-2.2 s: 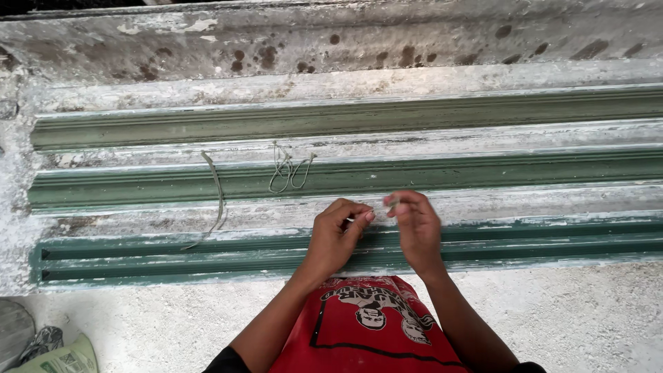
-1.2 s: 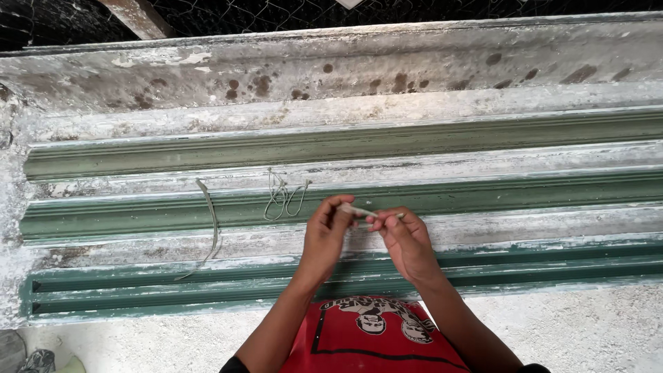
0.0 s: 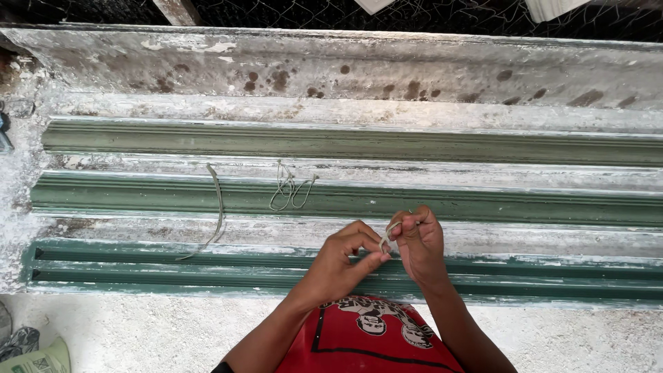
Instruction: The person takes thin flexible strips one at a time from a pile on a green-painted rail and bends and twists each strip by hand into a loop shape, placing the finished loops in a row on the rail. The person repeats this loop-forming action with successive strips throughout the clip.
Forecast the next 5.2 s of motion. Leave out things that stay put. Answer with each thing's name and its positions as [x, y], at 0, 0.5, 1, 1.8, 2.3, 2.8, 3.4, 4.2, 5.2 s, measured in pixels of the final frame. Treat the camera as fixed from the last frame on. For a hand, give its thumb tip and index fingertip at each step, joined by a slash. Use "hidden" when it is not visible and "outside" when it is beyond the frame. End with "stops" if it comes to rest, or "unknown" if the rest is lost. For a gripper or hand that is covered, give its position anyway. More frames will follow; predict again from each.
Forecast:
thin pale green strip: [388, 234] [388, 226] [387, 229] [369, 235] [294, 195] [300, 194] stops
wide pale green strip: [221, 213] [221, 213] [221, 213] [221, 213] [221, 213] [220, 208] [379, 223] [383, 234] [380, 232]
left hand: [384, 259]/[383, 256] [357, 230]/[370, 232] [380, 247]/[378, 249] [350, 245]/[351, 246] [291, 202]/[292, 189] [218, 201]/[215, 207] [367, 242]/[359, 240] [380, 240]/[381, 231] [378, 247]/[376, 228]
right hand: [408, 224]/[408, 225] [408, 223]/[409, 227] [407, 223]/[408, 226] [392, 225]/[395, 228] [400, 222]/[391, 216] [389, 227]/[380, 223] [381, 222]/[372, 217] [379, 241]/[376, 238] [386, 241]/[384, 239]

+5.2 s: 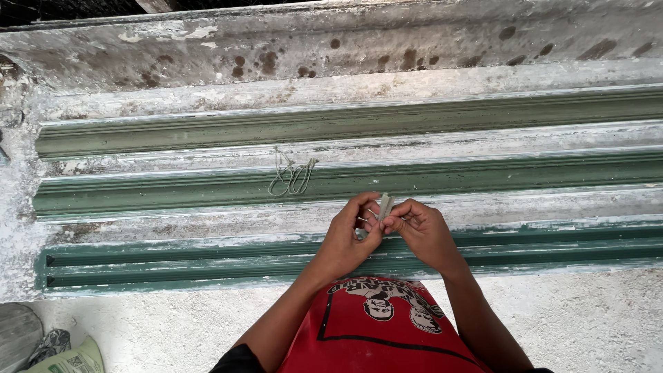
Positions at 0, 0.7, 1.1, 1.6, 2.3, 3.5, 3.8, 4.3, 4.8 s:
wide pale green strip: [382, 212] [383, 222] [388, 225] [383, 224] [386, 228] [566, 336] [416, 223] [387, 228] [385, 213]
thin pale green strip: hidden hidden hidden hidden hidden [346, 213] [354, 187] stops
left hand: [382, 228]/[379, 209] [386, 232]/[378, 224] [384, 234]/[380, 229] [387, 231]/[378, 226] [378, 215]/[377, 209] [344, 169]/[343, 164] [353, 175]/[351, 160] [384, 213]/[386, 205] [362, 193]/[362, 187]
right hand: [390, 220]/[388, 218] [390, 225]/[387, 225] [388, 230]/[384, 228] [389, 229]/[387, 228] [385, 217]/[384, 218] [635, 272]/[617, 263] [433, 209]/[425, 210] [394, 215]/[390, 211] [421, 249]/[419, 248]

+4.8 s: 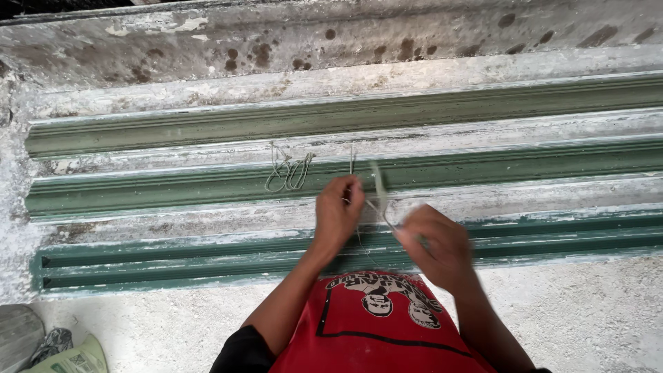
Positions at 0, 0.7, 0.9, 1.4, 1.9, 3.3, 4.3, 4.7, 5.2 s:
wide pale green strip: [382, 205] [445, 221] [396, 225] [389, 211] [488, 321] [360, 219] [322, 227] [339, 197] [320, 191]
left hand: [359, 185]/[358, 180] [338, 163]/[335, 150] [369, 193]/[373, 184] [385, 206]/[383, 197] [325, 175]/[323, 172] [348, 225]/[362, 228] [287, 228]/[289, 224] [305, 207]/[309, 206] [301, 228]/[297, 221]
right hand: [418, 241]/[416, 240] [469, 204]/[459, 204] [405, 208]/[402, 206] [392, 207]/[390, 203] [607, 336]/[604, 335] [367, 206]/[349, 206] [348, 218]/[338, 217] [313, 208]/[304, 195] [316, 199]/[306, 196]

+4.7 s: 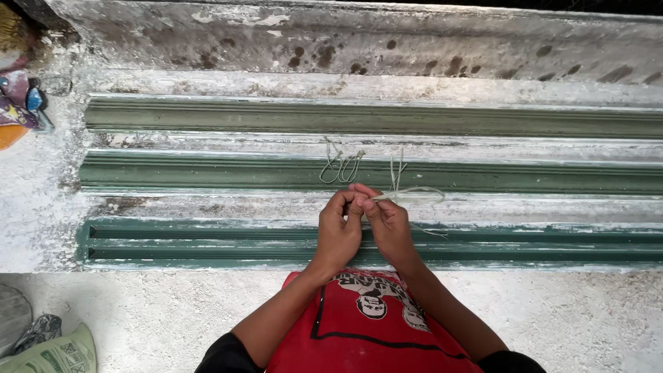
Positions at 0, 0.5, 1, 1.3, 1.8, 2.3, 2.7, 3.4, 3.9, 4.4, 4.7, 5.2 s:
wide pale green strip: [394, 194] [377, 187] [378, 230] [368, 218] [370, 219] [374, 212] [367, 214] [366, 207] [371, 208] [374, 205] [370, 211] [368, 214]
left hand: [364, 200]/[365, 200] [363, 218]/[359, 211] [375, 254]/[377, 253] [365, 232]/[370, 225] [362, 213]/[364, 214] [368, 219]/[371, 211] [361, 217]/[367, 214] [364, 208]/[362, 209] [369, 211]/[370, 198] [361, 212]/[366, 206] [358, 219]/[359, 230] [355, 224]/[363, 225]
right hand: [368, 203]/[356, 190] [369, 194]/[356, 192] [376, 251]/[376, 257] [374, 225]/[373, 227] [371, 221]/[376, 211] [375, 214]/[381, 210] [370, 210]/[369, 202] [369, 210]/[369, 205] [378, 210]/[377, 204] [368, 209]/[369, 189] [383, 210]/[378, 218] [383, 212]/[374, 212]

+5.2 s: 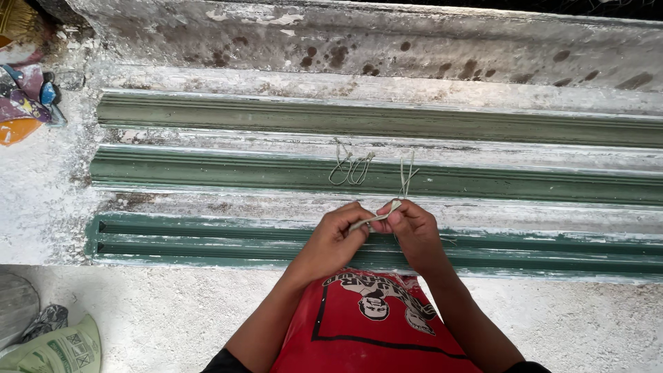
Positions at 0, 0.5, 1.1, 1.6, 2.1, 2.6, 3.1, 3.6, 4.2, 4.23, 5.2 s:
wide pale green strip: [378, 217] [393, 217] [382, 210] [367, 221] [375, 208] [357, 216] [362, 217] [323, 168] [322, 162] stops
thin pale green strip: [406, 184] [406, 184] [406, 184] [406, 184] [406, 184] [406, 184] [406, 184] [398, 202] [383, 214] [384, 213] [378, 195]
left hand: [365, 227]/[373, 228] [382, 241]/[398, 237] [357, 218]/[371, 225] [357, 205]/[349, 211] [356, 217]/[367, 226] [353, 191]/[344, 196] [350, 210]/[351, 209] [325, 176]/[322, 165] [389, 249]/[392, 237] [389, 248]/[392, 238] [369, 208]/[377, 219]
right hand: [393, 215]/[384, 215] [416, 200]/[412, 200] [409, 193]/[410, 196] [380, 224]/[385, 225] [390, 193]/[391, 195] [365, 207]/[369, 208] [372, 192]/[374, 193] [377, 204]/[380, 201] [387, 185]/[377, 177] [388, 184]/[377, 178] [387, 193]/[373, 194]

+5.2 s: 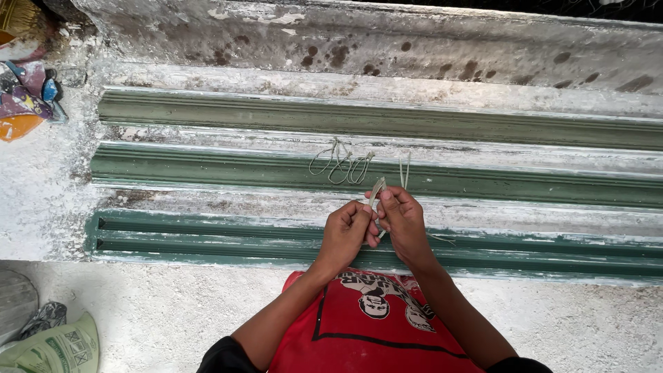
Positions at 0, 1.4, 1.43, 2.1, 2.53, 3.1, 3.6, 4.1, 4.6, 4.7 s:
thin pale green strip: [377, 194] [379, 198] [378, 197] [384, 184] [381, 223] [380, 230] [372, 218] [377, 223] [381, 221] [379, 217]
left hand: [368, 208]/[376, 219] [349, 203]/[352, 200] [353, 203]/[355, 201] [361, 228]/[368, 215] [377, 249]/[379, 244] [375, 251]/[385, 241] [366, 219]/[369, 221] [369, 219]/[368, 218] [374, 223]/[377, 215] [374, 223]/[375, 212]
right hand: [386, 192]/[372, 194] [373, 208]/[362, 198] [365, 211]/[354, 200] [370, 197]/[360, 195] [372, 244]/[371, 249] [384, 243]/[380, 247] [372, 219]/[375, 216] [378, 226]/[387, 221] [379, 223]/[389, 220] [380, 218]/[387, 216]

